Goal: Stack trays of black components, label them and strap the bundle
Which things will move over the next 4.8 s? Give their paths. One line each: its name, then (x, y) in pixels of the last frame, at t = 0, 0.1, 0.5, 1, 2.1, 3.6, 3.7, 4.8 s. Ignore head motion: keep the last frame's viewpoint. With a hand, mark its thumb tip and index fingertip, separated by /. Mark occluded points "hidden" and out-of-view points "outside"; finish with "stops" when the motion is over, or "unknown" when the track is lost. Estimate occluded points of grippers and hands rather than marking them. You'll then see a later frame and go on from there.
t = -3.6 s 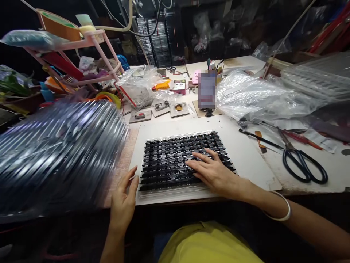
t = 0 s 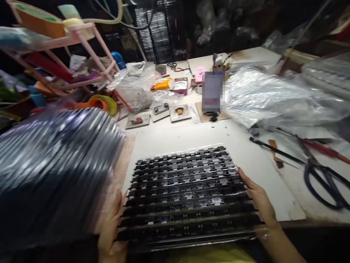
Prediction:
tray of black components: (185, 196) (186, 195) (188, 187) (191, 186) (188, 181) stops
right hand: (237, 177)/(239, 166) (240, 168)/(233, 162) (239, 168)/(221, 165) (238, 171)/(234, 167) (242, 172)/(239, 171) (241, 173)/(240, 177) (240, 173)/(240, 178) (251, 174)/(238, 178)

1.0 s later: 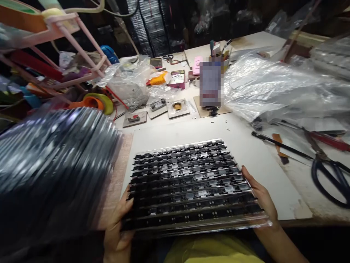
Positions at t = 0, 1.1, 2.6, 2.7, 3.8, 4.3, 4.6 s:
tray of black components: (189, 186) (187, 181) (181, 179) (181, 179) (182, 181) (184, 178) (191, 178)
left hand: (132, 197)/(130, 178) (135, 197)/(135, 179) (125, 194)/(127, 177) (125, 193)/(128, 176) (129, 195)/(131, 176) (131, 197)/(132, 179) (142, 203)/(139, 178)
right hand: (238, 169)/(235, 164) (243, 170)/(240, 170) (241, 171)/(240, 175) (241, 171)/(241, 176) (252, 172)/(239, 176) (258, 201)/(246, 185) (274, 196)/(260, 178)

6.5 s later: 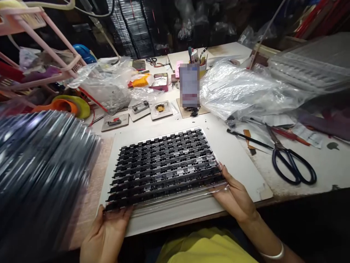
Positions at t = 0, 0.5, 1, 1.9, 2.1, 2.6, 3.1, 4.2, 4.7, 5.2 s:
left hand: (105, 207)/(104, 186) (101, 207)/(105, 186) (105, 208)/(102, 193) (106, 207)/(107, 189) (105, 208)/(106, 193) (104, 213)/(106, 211) (89, 214)/(97, 210) (77, 212)/(95, 186) (78, 214)/(97, 193) (81, 215)/(91, 210)
right hand: (223, 164)/(214, 153) (225, 166)/(216, 158) (223, 167)/(215, 158) (225, 171)/(217, 162) (225, 171)/(219, 165) (226, 176)/(218, 177) (229, 174)/(220, 177) (237, 171)/(225, 173) (235, 173)/(224, 171) (235, 174)/(225, 176)

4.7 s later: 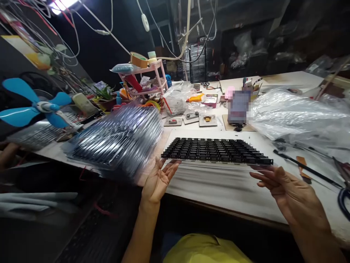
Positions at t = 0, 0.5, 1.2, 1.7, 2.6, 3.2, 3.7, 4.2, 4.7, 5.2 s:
tray of black components: (214, 150) (212, 152) (207, 154) (200, 167) (197, 174) (207, 172) (208, 166) (206, 163) stops
left hand: (158, 159)/(165, 155) (159, 161)/(164, 160) (158, 163)/(165, 161) (159, 164)/(159, 156) (188, 147)/(185, 140) (165, 147)/(164, 141) (163, 164)/(162, 159) (168, 163)/(165, 155) (171, 163)/(166, 155) (171, 165)/(166, 155)
right hand: (275, 167)/(264, 169) (275, 171)/(265, 174) (273, 180)/(263, 181) (225, 210)/(216, 221) (212, 222)/(200, 204) (271, 196)/(261, 184) (253, 173)/(250, 165) (257, 173)/(252, 166) stops

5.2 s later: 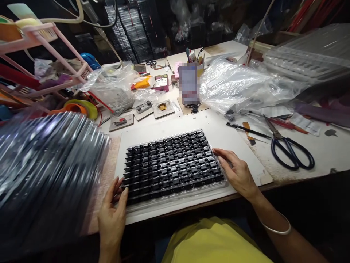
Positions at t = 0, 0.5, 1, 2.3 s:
tray of black components: (171, 167) (171, 167) (170, 172) (162, 165)
left hand: (128, 188)/(118, 177) (119, 192)/(116, 179) (113, 198)/(113, 183) (99, 178)/(93, 165)
right hand: (220, 158)/(214, 150) (219, 160)/(215, 151) (216, 160)/(213, 150) (230, 148)/(218, 135)

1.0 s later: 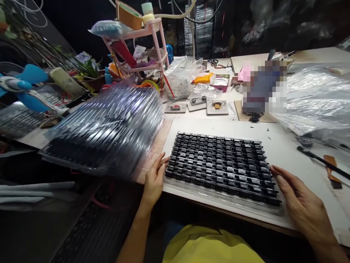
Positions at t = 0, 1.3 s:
tray of black components: (220, 166) (224, 155)
left hand: (166, 163)/(165, 152) (164, 143)/(161, 131)
right hand: (279, 178)/(273, 166) (321, 173)/(304, 152)

